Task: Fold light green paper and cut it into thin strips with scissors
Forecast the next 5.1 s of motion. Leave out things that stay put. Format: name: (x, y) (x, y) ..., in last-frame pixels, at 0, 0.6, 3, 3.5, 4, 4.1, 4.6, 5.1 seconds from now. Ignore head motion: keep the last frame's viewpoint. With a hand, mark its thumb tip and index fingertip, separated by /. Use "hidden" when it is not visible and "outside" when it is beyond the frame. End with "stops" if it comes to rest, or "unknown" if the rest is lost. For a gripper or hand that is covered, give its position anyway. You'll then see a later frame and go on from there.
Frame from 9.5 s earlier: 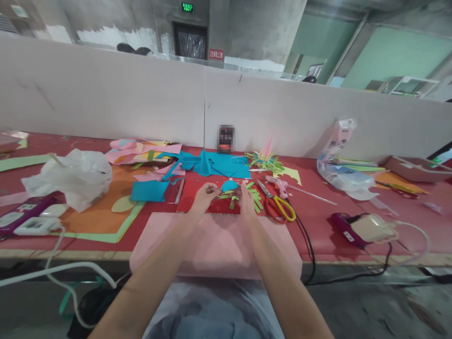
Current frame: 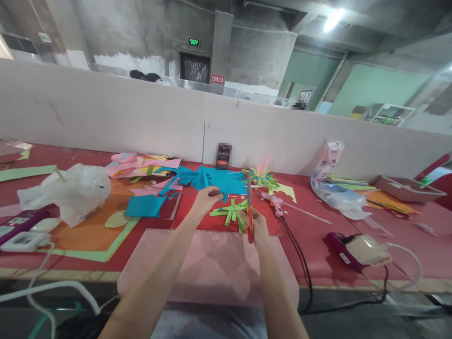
small blue paper piece: (224, 195) (236, 208) (228, 181) (231, 185) stops
scissors with red and yellow handles: (250, 209) (253, 208) hidden (235, 214) (235, 215) stops
left hand: (224, 195)/(221, 193) (234, 212)/(236, 209) (227, 180)/(225, 183) (227, 185)/(226, 188) stops

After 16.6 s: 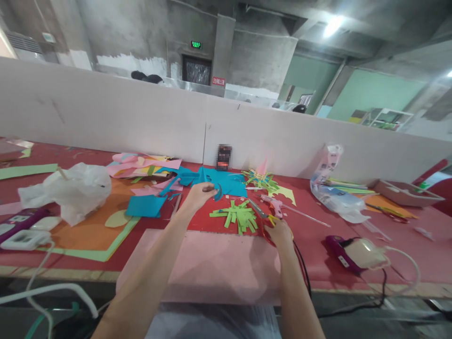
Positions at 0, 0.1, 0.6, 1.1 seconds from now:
small blue paper piece: (218, 192) (218, 193) (211, 197) (211, 209)
scissors with red and yellow handles: (266, 218) (266, 218) (269, 219) (274, 222)
left hand: (218, 191)/(217, 189) (218, 191)/(217, 191) (209, 193)/(208, 194) (208, 205)/(209, 204)
right hand: (267, 224)/(270, 218) (266, 224)/(270, 219) (273, 221)/(274, 220) (254, 215)/(253, 215)

